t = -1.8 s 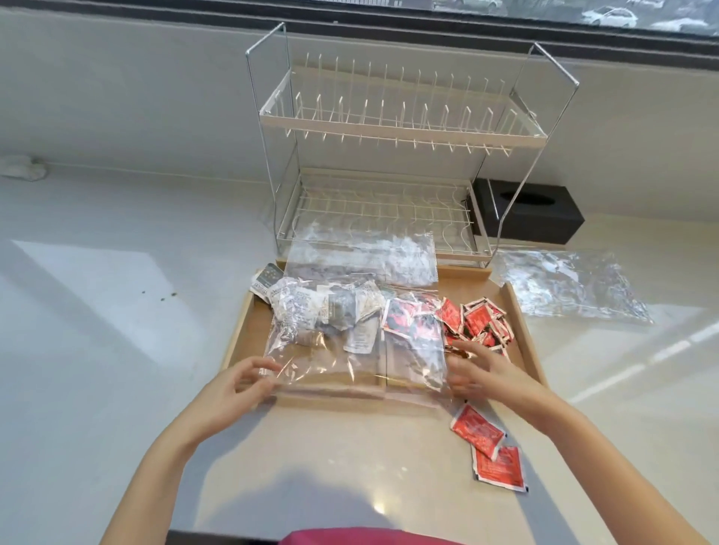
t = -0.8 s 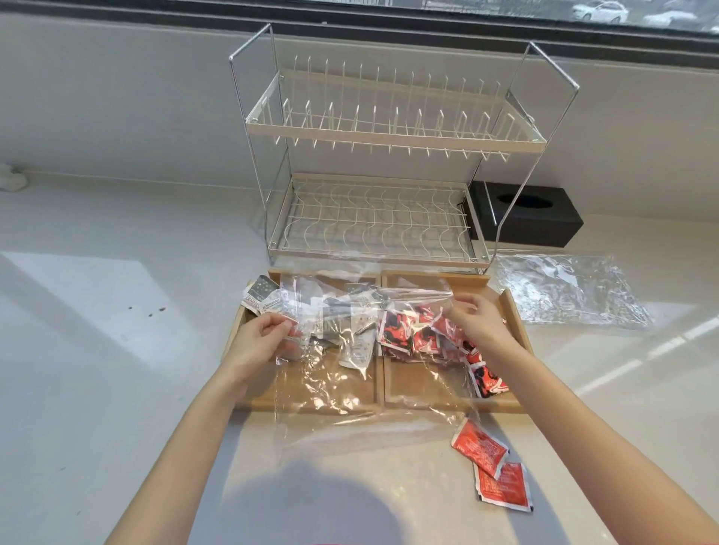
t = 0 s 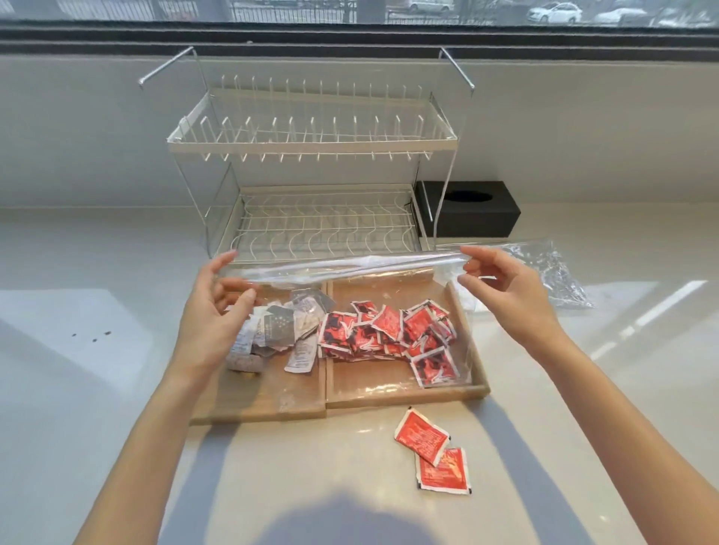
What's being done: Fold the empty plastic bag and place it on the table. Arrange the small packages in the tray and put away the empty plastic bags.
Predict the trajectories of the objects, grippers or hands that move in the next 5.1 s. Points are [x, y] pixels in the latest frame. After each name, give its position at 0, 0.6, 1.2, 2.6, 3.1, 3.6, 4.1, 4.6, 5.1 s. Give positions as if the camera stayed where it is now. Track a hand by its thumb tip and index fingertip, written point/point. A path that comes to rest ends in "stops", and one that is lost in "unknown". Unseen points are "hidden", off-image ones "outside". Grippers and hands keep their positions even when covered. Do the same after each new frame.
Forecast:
clear plastic bag: [351, 320] [564, 299] [564, 270] [509, 270] stops
small red packet: [422, 436] [422, 436] [422, 436] [422, 436] [422, 436] [422, 436] [422, 432] [407, 437] [380, 372]
small red packet: [443, 471] [443, 471] [443, 471] [443, 471] [443, 471] [443, 471] [447, 472] [440, 468] [428, 363]
left hand: [257, 290]/[250, 253] [450, 261]/[465, 266] [478, 236]/[485, 234] [501, 265]/[481, 242] [502, 293]/[473, 267] [458, 396]/[423, 363] [436, 433]/[400, 396] [419, 435]/[400, 416] [377, 360]/[367, 334]
right hand: [464, 272]/[462, 247] [657, 229]/[662, 235] [630, 216]/[619, 220] [529, 263]/[531, 239] [528, 291]/[525, 255] [484, 398]/[465, 369] [446, 460]/[451, 431] [445, 460]/[451, 448] [434, 359]/[429, 345]

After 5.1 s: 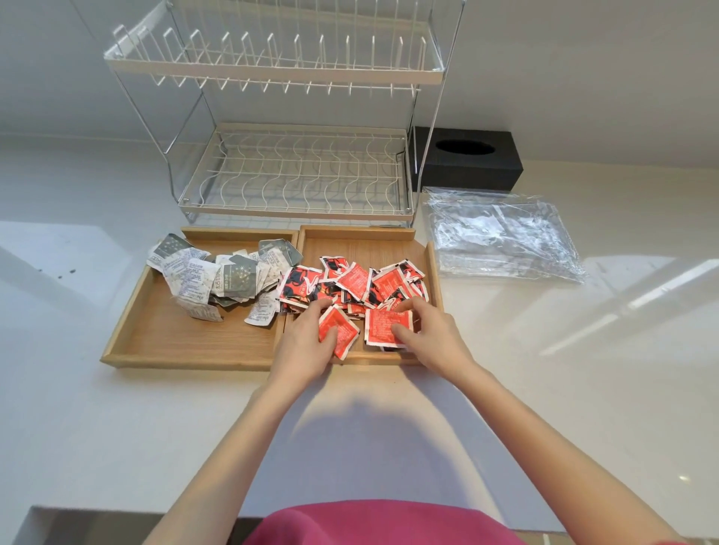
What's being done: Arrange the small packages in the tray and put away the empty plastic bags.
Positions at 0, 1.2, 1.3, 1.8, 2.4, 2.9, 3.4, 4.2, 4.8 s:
small red packet: [338, 331] [359, 327] [359, 329] [353, 330] stops
left hand: [333, 319]/[328, 292] [357, 309]/[332, 262] [356, 311]/[334, 262] [336, 315]/[331, 272] [313, 254]/[312, 213] [308, 84]/outside [437, 75]/outside [508, 207]/[491, 201] [507, 256]/[510, 259]
right hand: [394, 323]/[393, 308] [375, 320]/[374, 271] [378, 321]/[374, 272] [369, 318]/[376, 272] [343, 272]/[355, 218] [358, 120]/[375, 30] [468, 101]/[495, 7] [549, 188]/[549, 150] [502, 219]/[510, 198]

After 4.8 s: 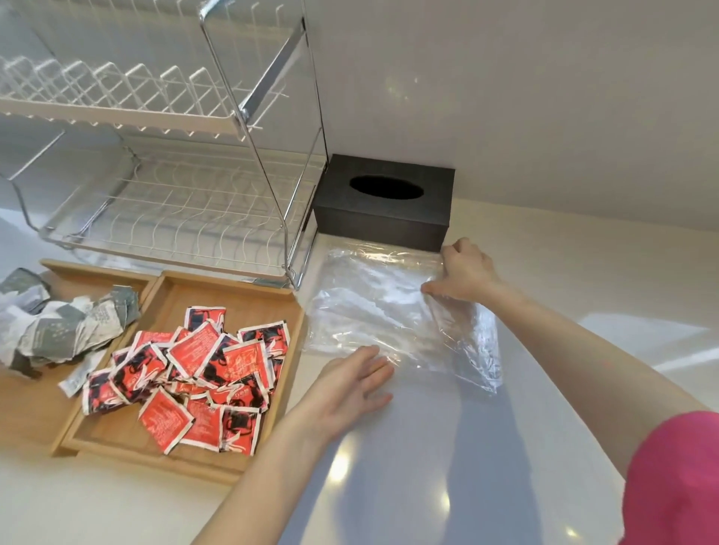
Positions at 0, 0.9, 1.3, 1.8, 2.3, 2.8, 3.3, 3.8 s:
clear plastic bag: [399, 312] [372, 342] [225, 463] outside outside outside outside outside
clear plastic bag: hidden [362, 355] [190, 499] outside outside outside outside outside
left hand: [381, 350]/[381, 356] [338, 378]/[329, 365] [131, 512]/[137, 484] outside outside outside outside outside
right hand: [421, 284]/[444, 254] [415, 361]/[429, 349] [268, 489]/[277, 469] outside outside outside outside outside

